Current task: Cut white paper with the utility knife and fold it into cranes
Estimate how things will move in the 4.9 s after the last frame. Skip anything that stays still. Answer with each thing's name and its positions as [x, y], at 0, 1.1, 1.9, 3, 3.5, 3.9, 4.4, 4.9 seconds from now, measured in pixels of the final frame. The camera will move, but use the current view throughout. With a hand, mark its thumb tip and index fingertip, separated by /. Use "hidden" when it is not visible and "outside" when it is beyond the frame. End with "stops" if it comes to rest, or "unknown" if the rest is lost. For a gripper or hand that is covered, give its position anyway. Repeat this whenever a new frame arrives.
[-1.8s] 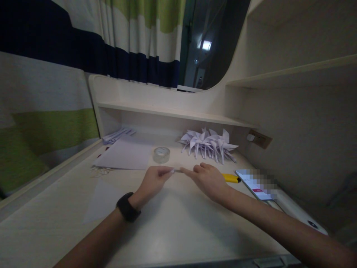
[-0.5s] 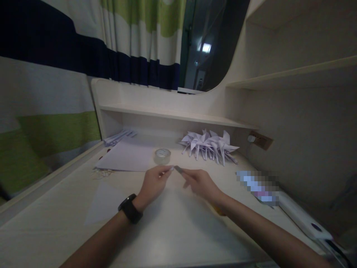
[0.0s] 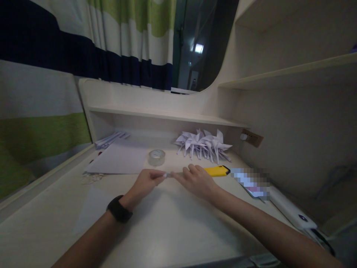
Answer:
yellow utility knife: [205, 172] [190, 191] [199, 187] [202, 186] stops
left hand: [168, 177]/[170, 178] [166, 172]/[170, 169] [167, 173]/[170, 171] [169, 172]/[170, 171] [170, 173]/[173, 172] stops
right hand: [182, 179]/[173, 173] [179, 177]/[172, 168] [182, 179]/[173, 169] [189, 182]/[179, 171] stops

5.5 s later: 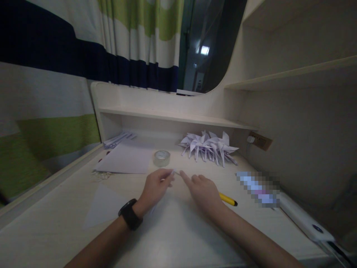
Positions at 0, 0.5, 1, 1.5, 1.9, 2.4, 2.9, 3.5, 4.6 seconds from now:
yellow utility knife: [209, 190] [207, 189] [200, 209] [204, 208] [203, 192] [222, 185] [223, 190] [226, 190] [228, 193]
thin rolled paper stick: [171, 174] [170, 174] [167, 170] [168, 170] [170, 172] [171, 177] [177, 177] [186, 181] [189, 173]
folded white paper square: [102, 205] [102, 205] [102, 205] [102, 205] [102, 205] [102, 205] [102, 205] [102, 205] [96, 211]
left hand: [174, 174]/[177, 173] [172, 175]/[176, 173] [171, 174]/[176, 168] [167, 176]/[177, 167] [172, 175]/[178, 171] [175, 177]/[178, 180] [175, 181]/[179, 178] [178, 182]/[181, 184] [120, 211]/[124, 197]
right hand: [192, 185]/[181, 172] [190, 184]/[180, 171] [180, 178]/[174, 176] [185, 178]/[175, 178] [189, 181]/[181, 170] [197, 182]/[185, 173] [208, 183]/[199, 170] [207, 181]/[203, 174] [204, 181]/[200, 174]

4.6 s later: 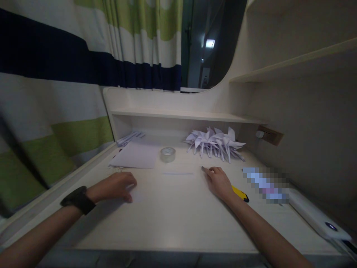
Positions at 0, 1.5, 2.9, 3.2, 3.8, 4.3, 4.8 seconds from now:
folded white paper square: [112, 198] [175, 175] [187, 190] [197, 182] [185, 187] [178, 197] [176, 178]
left hand: [130, 200]/[134, 188] [178, 163]/[175, 163] [184, 181]/[175, 188] [183, 180]/[180, 188] [180, 175]/[178, 182] [178, 186]/[176, 191] [174, 169]/[173, 175]
right hand: [207, 175]/[204, 169] [184, 174]/[186, 178] [190, 172]/[193, 175] [199, 165]/[202, 168] [189, 171]/[192, 173] [196, 180]/[196, 182] [196, 167]/[195, 171]

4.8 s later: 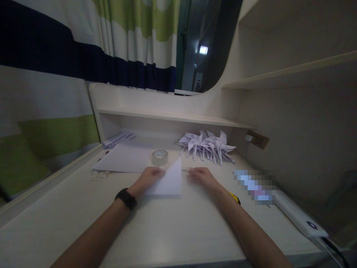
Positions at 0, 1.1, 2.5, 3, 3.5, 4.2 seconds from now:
folded white paper square: [169, 182] [180, 173] [173, 177] [174, 178] stops
left hand: [166, 173]/[165, 179] [179, 183]/[179, 172] [163, 171]/[165, 171] [164, 172]/[165, 173] [163, 175]/[164, 179] [162, 173]/[165, 166]
right hand: [189, 170]/[188, 174] [181, 177]/[185, 182] [187, 173]/[187, 172] [187, 176]/[186, 175] [189, 175]/[186, 174] [191, 180]/[185, 171]

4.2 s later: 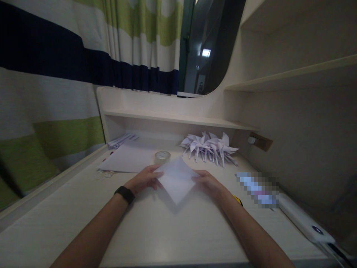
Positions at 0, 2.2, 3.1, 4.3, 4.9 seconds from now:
folded white paper square: [177, 180] [177, 183] [183, 179] [185, 178] [187, 178]
left hand: [165, 174]/[168, 167] [176, 178]/[178, 179] [178, 177]/[178, 180] [178, 176]/[178, 175] [177, 177]/[176, 171]
right hand: [193, 181]/[187, 172] [180, 180]/[180, 168] [183, 179]/[187, 171] [183, 177]/[183, 175] [184, 176]/[184, 173]

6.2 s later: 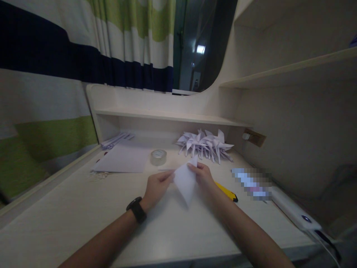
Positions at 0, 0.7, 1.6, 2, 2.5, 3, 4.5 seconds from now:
right hand: [188, 165]/[188, 166] [186, 155]/[189, 159] [190, 157]/[192, 160] [191, 157]/[193, 160] [194, 158]/[195, 158] [191, 158]/[193, 162] [189, 160]/[191, 164]

